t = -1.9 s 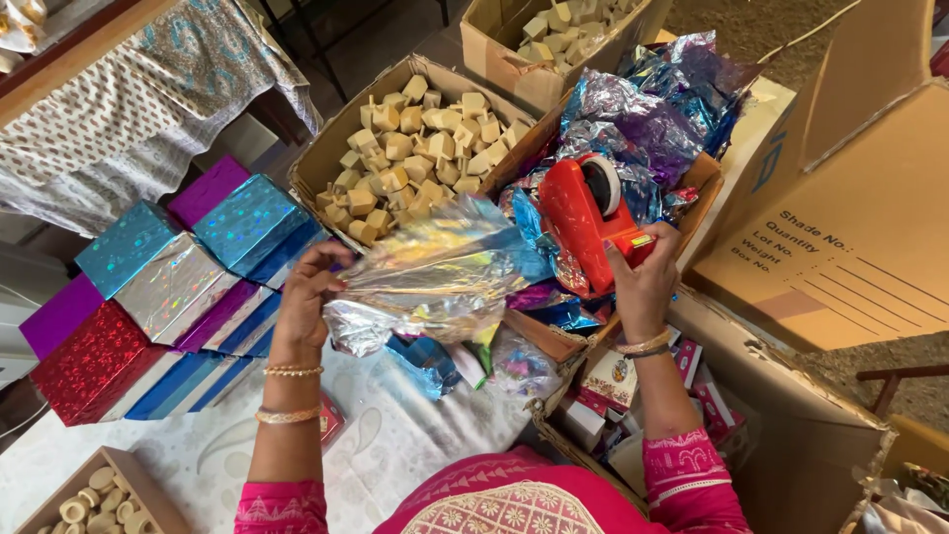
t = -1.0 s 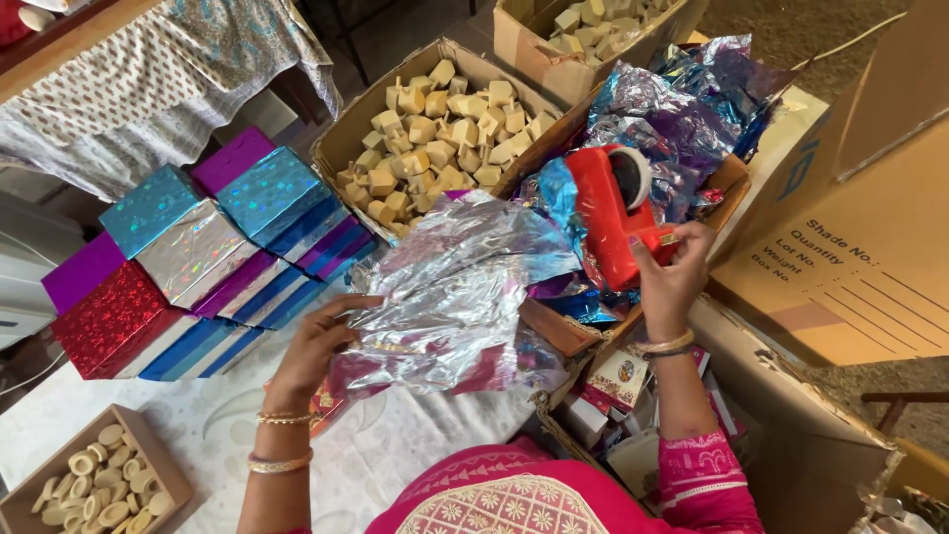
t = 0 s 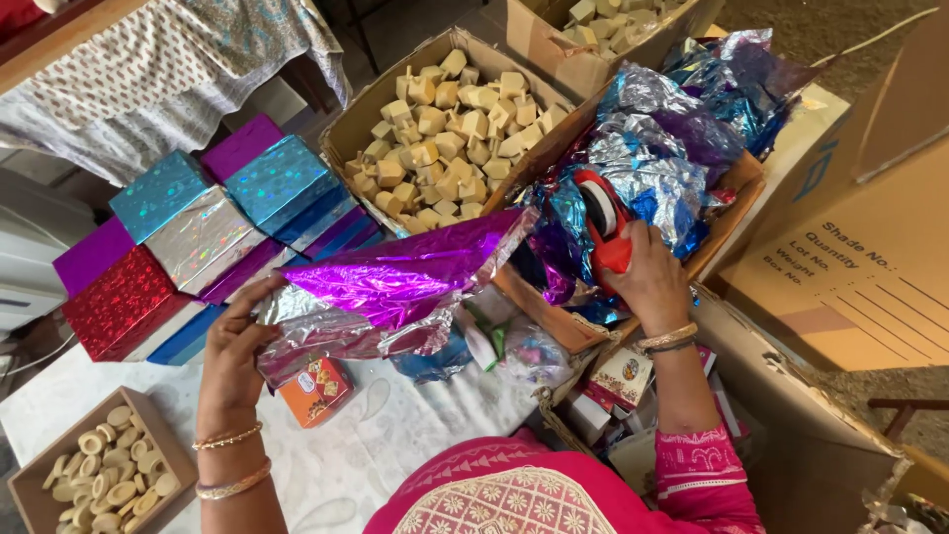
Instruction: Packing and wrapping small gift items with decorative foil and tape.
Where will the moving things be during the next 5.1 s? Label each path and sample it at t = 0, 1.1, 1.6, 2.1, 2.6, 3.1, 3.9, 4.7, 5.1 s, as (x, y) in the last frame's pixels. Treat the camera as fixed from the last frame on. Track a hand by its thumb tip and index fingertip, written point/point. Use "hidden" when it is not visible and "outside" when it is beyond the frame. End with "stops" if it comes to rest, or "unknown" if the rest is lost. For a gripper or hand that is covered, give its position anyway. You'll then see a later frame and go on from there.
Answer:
purple and silver foil sheet: (393, 294) (376, 418) (369, 413) (353, 432) (352, 435) (350, 431) (333, 431) (289, 454) (280, 447)
red tape dispenser: (605, 223) (573, 261) stops
left hand: (272, 334)/(276, 282) (341, 473)/(312, 441) (344, 486)/(337, 461) (351, 450)/(335, 419) (341, 418)/(342, 391) (330, 380)/(332, 377) (301, 404)/(300, 391) (297, 440)/(288, 427) (296, 451)/(279, 441)
right hand: (605, 269)/(629, 236) (430, 400)/(426, 381) (415, 409)/(402, 386) (413, 408)/(402, 389) (403, 408)/(399, 393) (402, 397)/(394, 387) (364, 392)/(358, 386) (310, 440)/(313, 426) (303, 445)/(305, 431)

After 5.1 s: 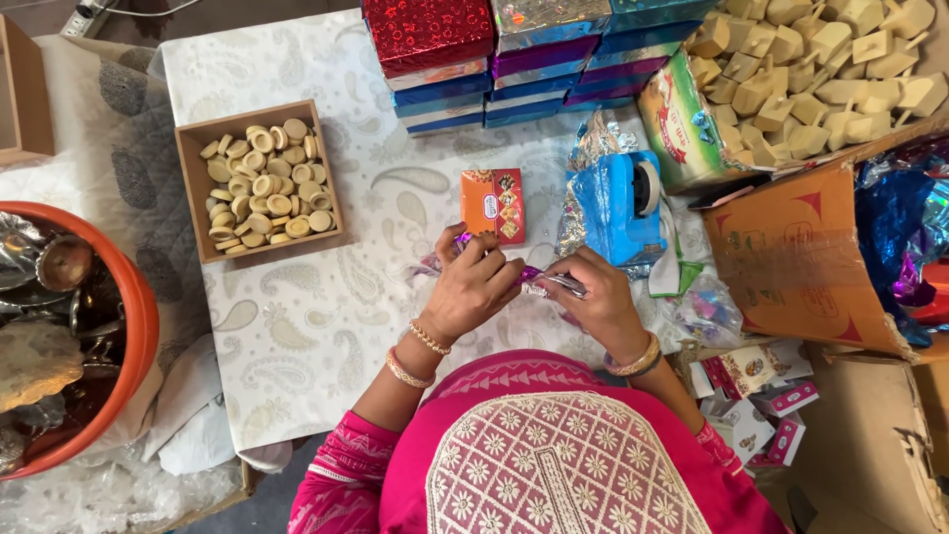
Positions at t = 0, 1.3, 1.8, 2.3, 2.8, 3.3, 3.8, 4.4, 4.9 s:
purple and silver foil sheet: (512, 273) (534, 288) (533, 286) (523, 291) (509, 264) (514, 249) (507, 247) (495, 238) (507, 240)
left hand: (519, 284)/(519, 268) (515, 259)/(525, 235) (547, 344)/(552, 293) (500, 282)/(492, 278) (455, 212)/(472, 210) (453, 222)/(479, 192) (453, 223)/(478, 194) (519, 278)/(518, 268) (495, 276)/(491, 240)
right hand: (540, 286)/(550, 274) (566, 236)/(570, 230) (556, 258)/(553, 250) (559, 279)/(556, 263) (558, 279)/(548, 263) (572, 275)/(568, 262) (503, 295)/(487, 275) (490, 312)/(479, 279) (519, 306)/(505, 280)

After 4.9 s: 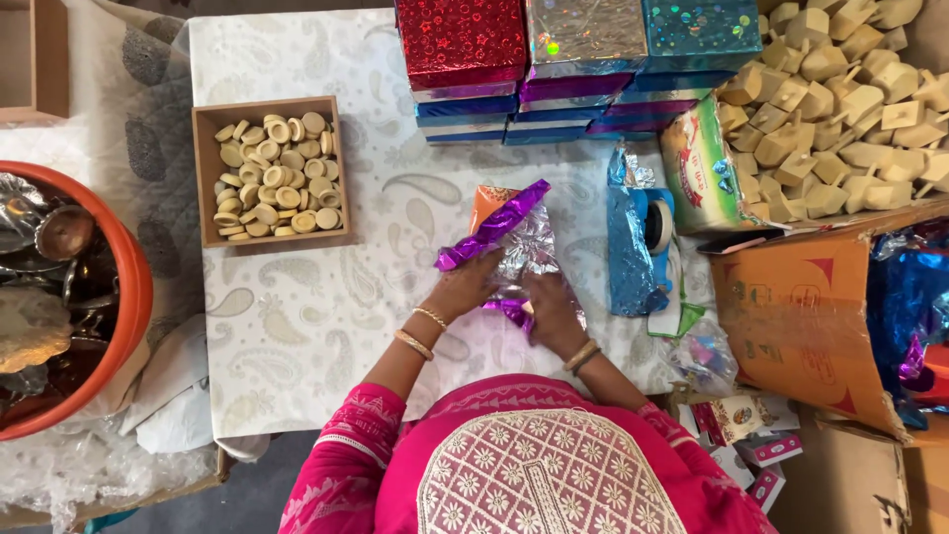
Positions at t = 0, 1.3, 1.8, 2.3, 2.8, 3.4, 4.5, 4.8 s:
small orange gift box: (494, 206) (579, 237) (531, 220) (487, 247) (495, 263) (498, 253) stops
left hand: (499, 286)/(499, 248) (465, 259)/(495, 233) (468, 248)/(494, 229) (454, 307)/(460, 277) (442, 299)/(454, 277) (443, 302)/(454, 278) (462, 188)/(441, 144) (508, 211)/(508, 183)
right hand: (519, 318)/(509, 291) (598, 252)/(616, 225) (542, 240)/(562, 203) (491, 271)/(482, 240) (513, 297)/(517, 249) (513, 285)/(515, 237) (576, 291)/(578, 272) (642, 297)/(666, 295)

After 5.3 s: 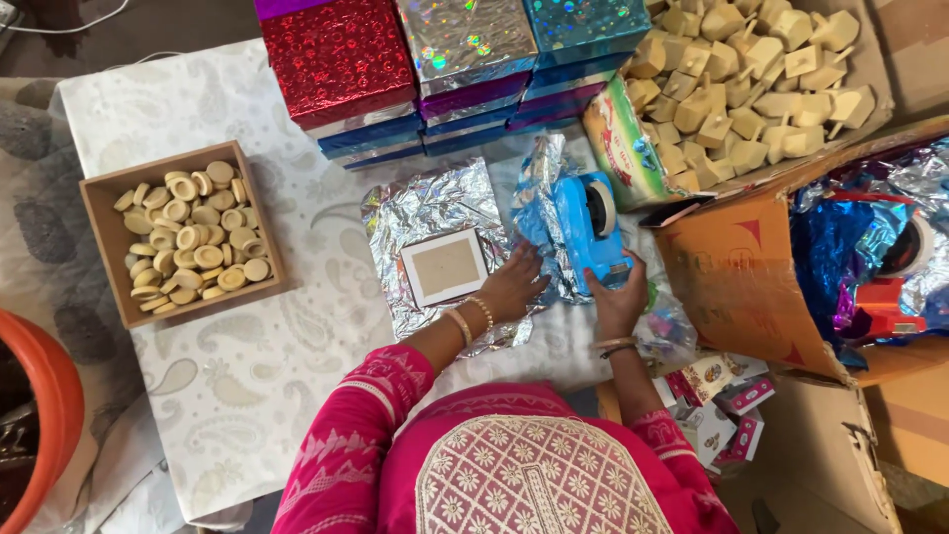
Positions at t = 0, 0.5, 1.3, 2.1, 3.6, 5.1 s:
purple and silver foil sheet: (442, 260) (442, 260) (442, 260) (453, 293) stops
blue and silver foil piece: (543, 193) (559, 183) (546, 182) stops
left hand: (531, 299)/(545, 274) (567, 301)/(582, 264) (387, 216)/(371, 177) (402, 280)/(407, 268) (450, 309)/(449, 279) (359, 258)/(366, 251)
right hand: (585, 270)/(624, 252) (606, 277)/(644, 260) (576, 286)/(604, 269) (489, 276)/(492, 241) (478, 292)/(482, 276) (472, 294)/(444, 279)

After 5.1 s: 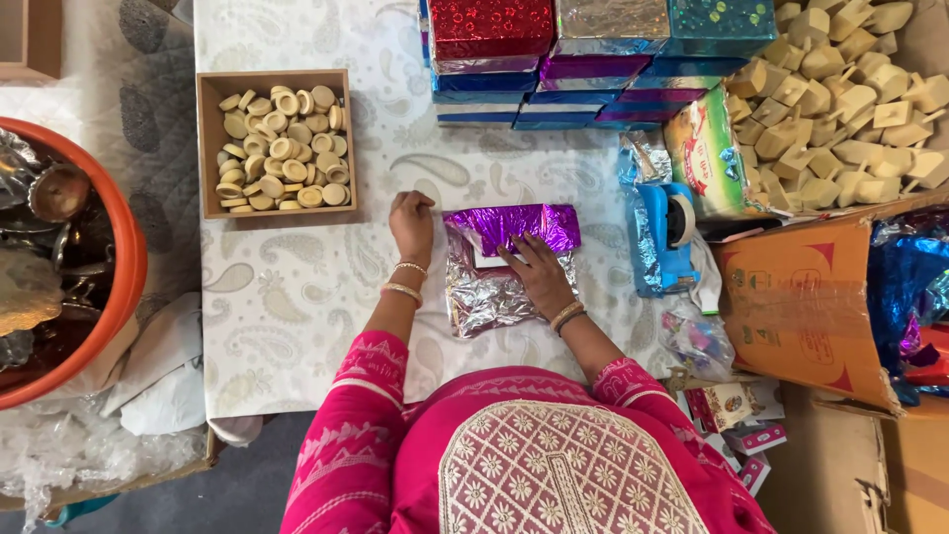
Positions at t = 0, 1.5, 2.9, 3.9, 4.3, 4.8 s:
purple and silver foil sheet: (509, 260) (509, 248) (502, 234) stops
left hand: (422, 208)/(430, 203) (490, 266)/(508, 244) (449, 238)/(444, 251) (494, 253)/(506, 231) (505, 251)/(508, 220) (506, 251)/(508, 218)
right hand: (522, 267)/(499, 246) (539, 278)/(532, 269) (512, 220)/(524, 213) (512, 222)/(525, 213) (539, 217)/(550, 213) (563, 211)/(566, 208)

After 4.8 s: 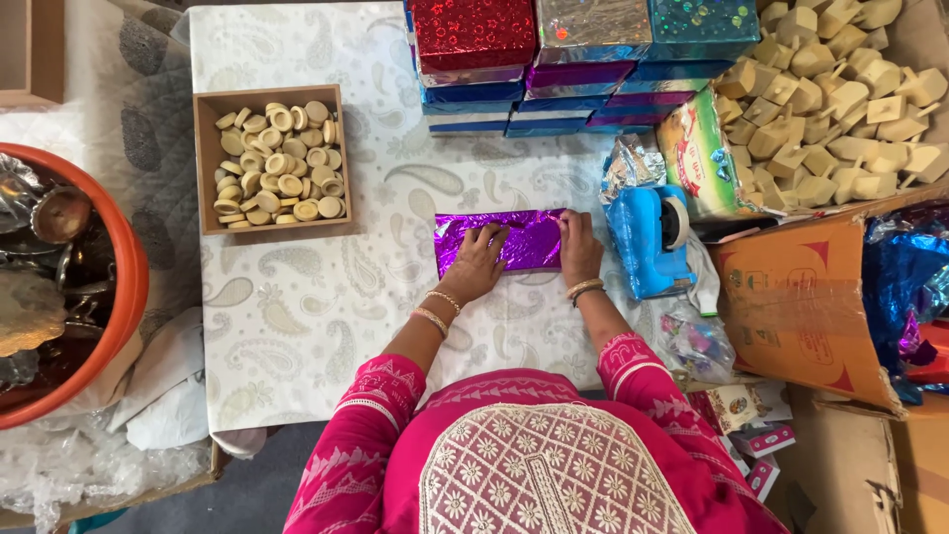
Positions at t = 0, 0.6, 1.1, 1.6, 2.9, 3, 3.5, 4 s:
right hand: (559, 219)/(562, 215) (554, 227)/(552, 215) (521, 252)/(514, 235) (518, 257)/(516, 221) (702, 261)/(703, 253) (691, 259)/(688, 254) (675, 272)/(680, 272) (682, 278)/(689, 271)

